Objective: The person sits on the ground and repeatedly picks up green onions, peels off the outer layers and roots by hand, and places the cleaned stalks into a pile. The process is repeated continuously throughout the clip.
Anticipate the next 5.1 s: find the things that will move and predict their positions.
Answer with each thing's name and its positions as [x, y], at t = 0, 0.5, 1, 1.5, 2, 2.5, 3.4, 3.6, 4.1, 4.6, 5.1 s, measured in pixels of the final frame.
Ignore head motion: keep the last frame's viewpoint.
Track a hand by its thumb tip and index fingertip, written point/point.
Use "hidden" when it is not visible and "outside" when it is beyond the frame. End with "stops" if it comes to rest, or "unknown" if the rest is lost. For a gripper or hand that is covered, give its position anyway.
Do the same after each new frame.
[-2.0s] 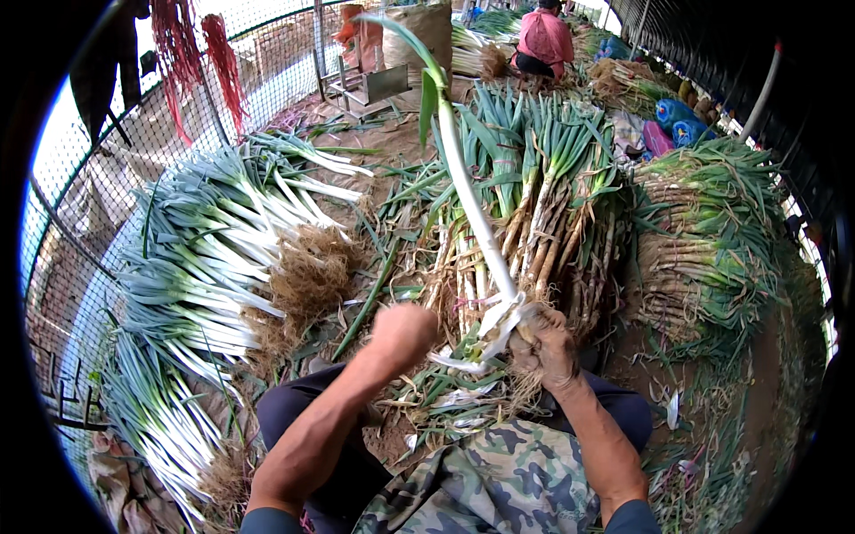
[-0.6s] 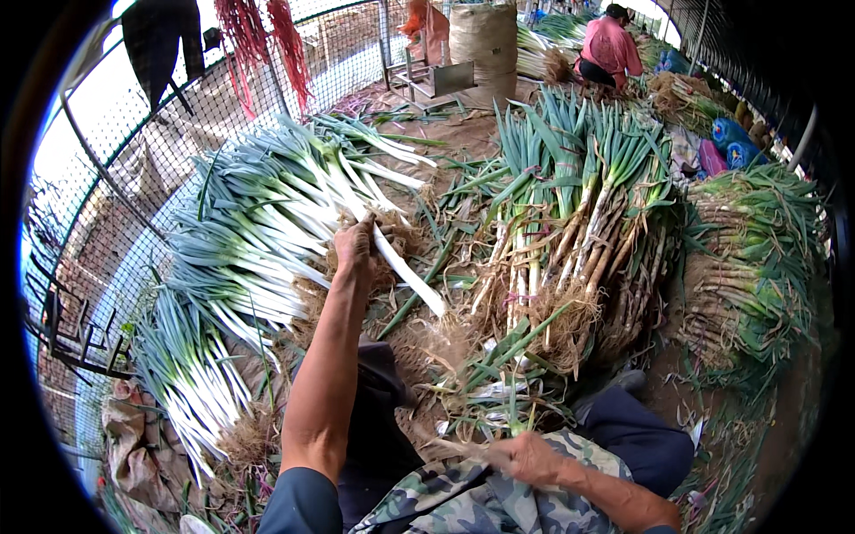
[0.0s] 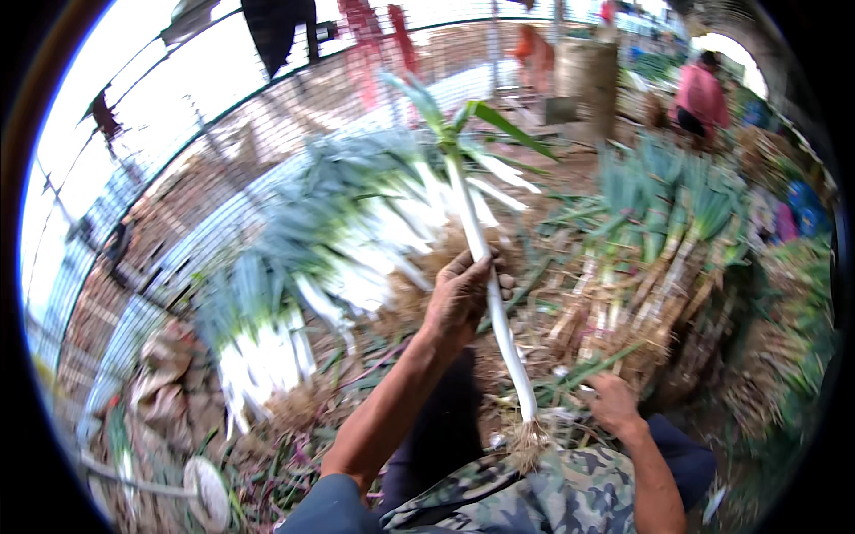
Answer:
green onion: [484, 267] [205, 318] hidden hidden hidden hidden hidden hidden hidden hidden hidden
green onion: hidden hidden hidden hidden [656, 281] [571, 282] [582, 273] [594, 272] [597, 261] [596, 261] [615, 258]
left hand: [482, 257]/[492, 256] [208, 318]/[212, 326] [549, 241]/[542, 222] [587, 285]/[584, 272] [590, 297]/[590, 288] [575, 281]/[581, 284] [597, 287]/[599, 281] [608, 297]/[607, 291] [587, 245]/[600, 254] [586, 257]/[587, 266] [602, 360]/[605, 346]
right hand: [581, 395]/[583, 385] [556, 410]/[556, 400] [565, 409]/[569, 396] [625, 328]/[631, 314] [621, 307]/[623, 306] [540, 374]/[553, 357] [729, 439]/[730, 436] [686, 406]/[690, 402] [626, 369]/[626, 361] [627, 365]/[610, 373] [647, 348]/[647, 340]

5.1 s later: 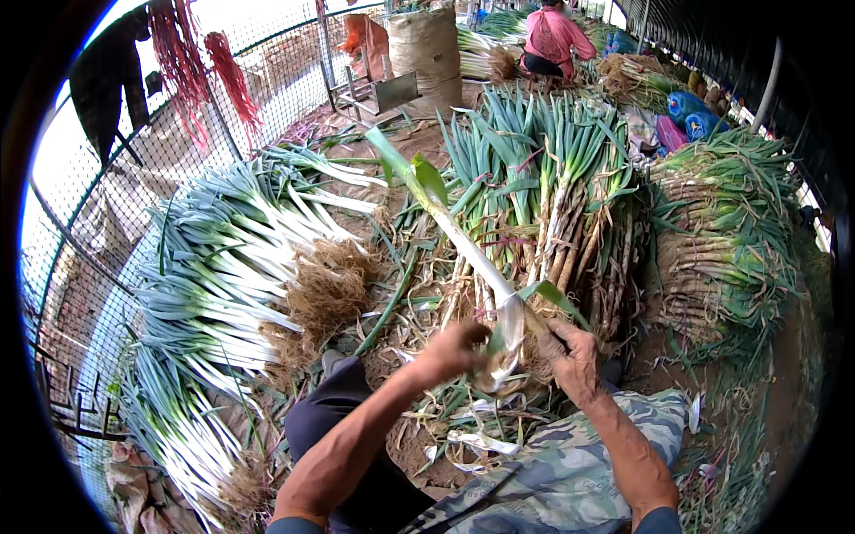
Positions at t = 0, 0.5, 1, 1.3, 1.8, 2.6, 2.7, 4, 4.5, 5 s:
green onion: [465, 247] [417, 266] [412, 262] [423, 238] [422, 248] [428, 231] [449, 220] [468, 215] [454, 270] [354, 248]
left hand: [490, 361]/[491, 340] [394, 258]/[404, 250] [394, 254]/[402, 253] [455, 298]/[462, 297] [428, 263]/[435, 265] [466, 320]/[473, 313] [494, 377]/[503, 371] [501, 356]/[498, 334] [472, 290]/[474, 286] [370, 240]/[372, 244]
right hand: [537, 337]/[535, 324] [542, 344]/[547, 322] [527, 346]/[530, 333] [528, 339]/[529, 327] [529, 342]/[535, 321] [525, 332]/[523, 322] [535, 322]/[528, 316] [542, 314]/[532, 303] [494, 340]/[481, 327] [502, 470]/[504, 468]

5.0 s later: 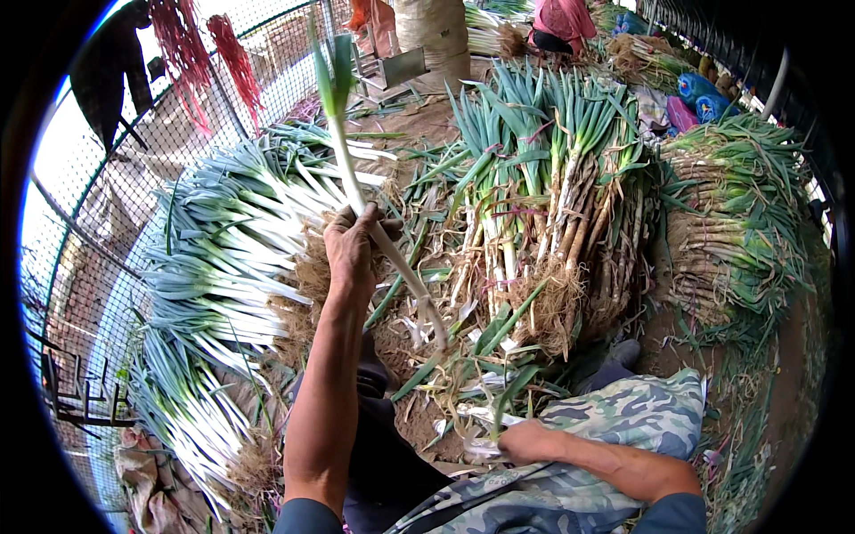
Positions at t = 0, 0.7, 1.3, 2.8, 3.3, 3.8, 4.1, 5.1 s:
green onion: [363, 214] [413, 227] [298, 249] hidden hidden hidden hidden hidden
green onion: hidden hidden hidden [559, 205] [535, 198] [517, 237] [566, 249] [444, 261]
left hand: [379, 205]/[381, 209] [428, 223]/[425, 222] [304, 249]/[310, 245] [468, 297]/[465, 281] [472, 263]/[474, 262] [512, 293]/[513, 286] [538, 365]/[545, 345] [482, 271]/[475, 270]
right hand: [510, 444]/[512, 442] [489, 328]/[499, 327] [498, 389]/[496, 379] [531, 284]/[542, 286] [528, 276]/[539, 273] [494, 360]/[496, 357] [577, 253]/[565, 249] [507, 294]/[506, 307]

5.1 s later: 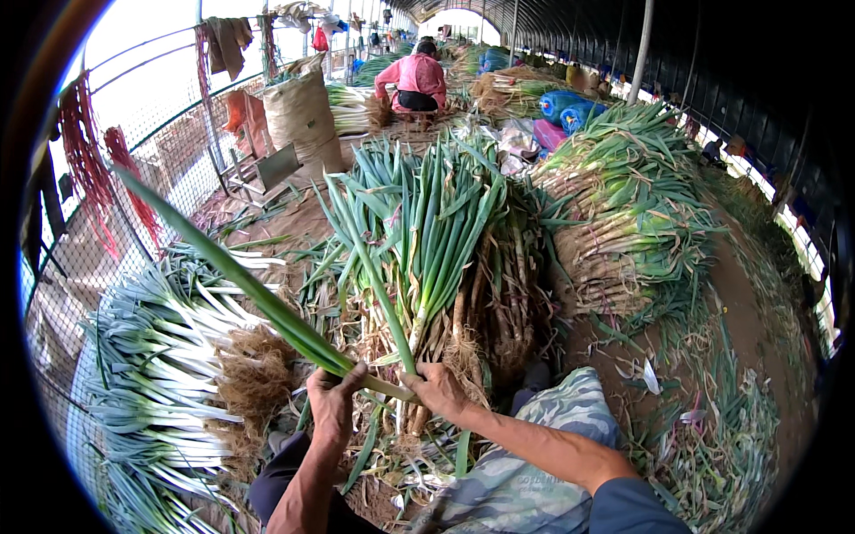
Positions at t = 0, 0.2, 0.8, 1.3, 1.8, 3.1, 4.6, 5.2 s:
green onion: [334, 363] [335, 371] [256, 369] [266, 361] [284, 345] [150, 452] hidden hidden
bunch of leafy green onions: [425, 310] [425, 310] [425, 310] [425, 310] [425, 310] [425, 310] [432, 317] [345, 341]
left hand: [365, 365]/[360, 365] [352, 366]/[352, 369] [228, 337]/[244, 344] [227, 343]/[248, 337] [283, 338]/[295, 336] [123, 444]/[138, 431] [308, 350]/[309, 342] [360, 340]/[359, 339]
right hand: [402, 375]/[408, 385] [403, 396]/[417, 399] [466, 451]/[477, 443] [403, 409]/[404, 423] [390, 418]/[386, 439] [435, 483]/[435, 476] [405, 367]/[418, 353] [392, 446]/[383, 431]

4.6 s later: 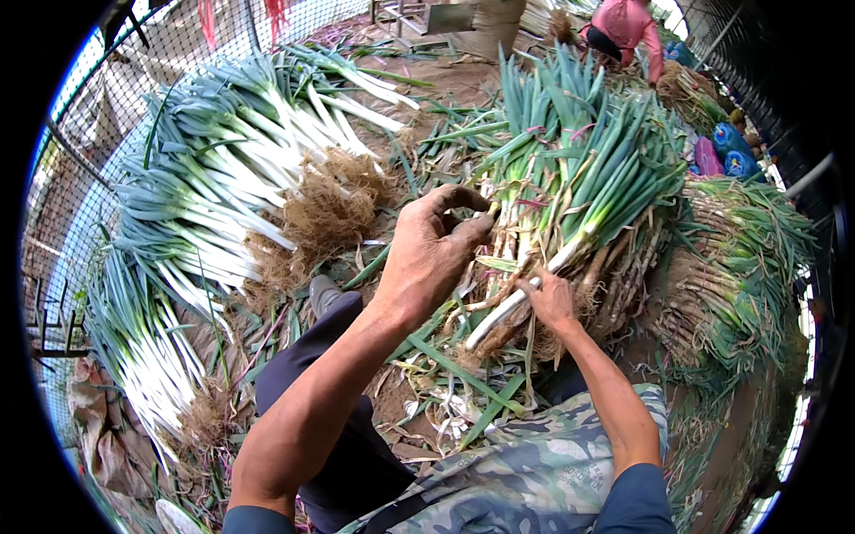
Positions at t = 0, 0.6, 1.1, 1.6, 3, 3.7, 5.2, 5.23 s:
bunch of leafy green onions: [568, 251] [515, 232] [530, 235] [539, 259] [462, 218] [503, 238] [493, 227] [493, 231]
left hand: [489, 222]/[485, 211] [538, 242]/[522, 236] [519, 270]/[545, 238] [543, 254]/[540, 228] [461, 173]/[476, 172] [502, 206]/[513, 204] [501, 206]/[494, 192] [508, 211]/[502, 196]
right hand: [518, 284]/[533, 276] [486, 370]/[490, 350] [564, 306]/[559, 267] [540, 294]/[554, 269] [473, 425]/[474, 421] [512, 324]/[524, 315] [526, 304]/[527, 281] [530, 305]/[530, 284]

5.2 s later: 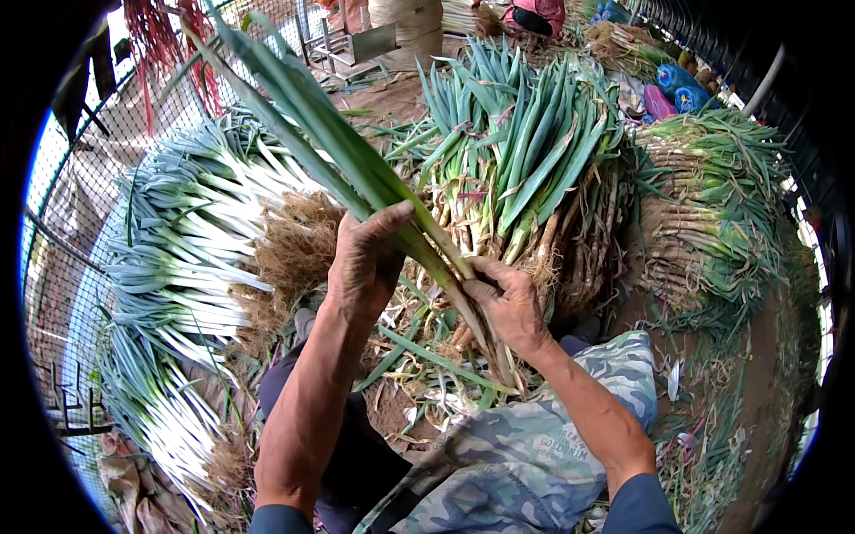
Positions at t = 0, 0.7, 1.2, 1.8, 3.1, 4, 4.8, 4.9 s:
bunch of leafy green onions: [398, 227] [401, 230] [316, 210] [376, 225] [308, 228] [308, 229] [259, 241] [249, 240]
left hand: [400, 206]/[403, 194] [415, 214]/[401, 206] [321, 185]/[312, 183] [377, 196]/[372, 195] [282, 179]/[304, 173] [282, 185]/[309, 173] [213, 197]/[252, 164] [199, 202]/[237, 166]
right hand: [463, 286]/[460, 266] [460, 312]/[462, 301] [471, 386]/[478, 377] [456, 304]/[458, 292] [450, 354]/[452, 339] [444, 341]/[443, 334] [539, 291]/[531, 291] [577, 284]/[572, 288]

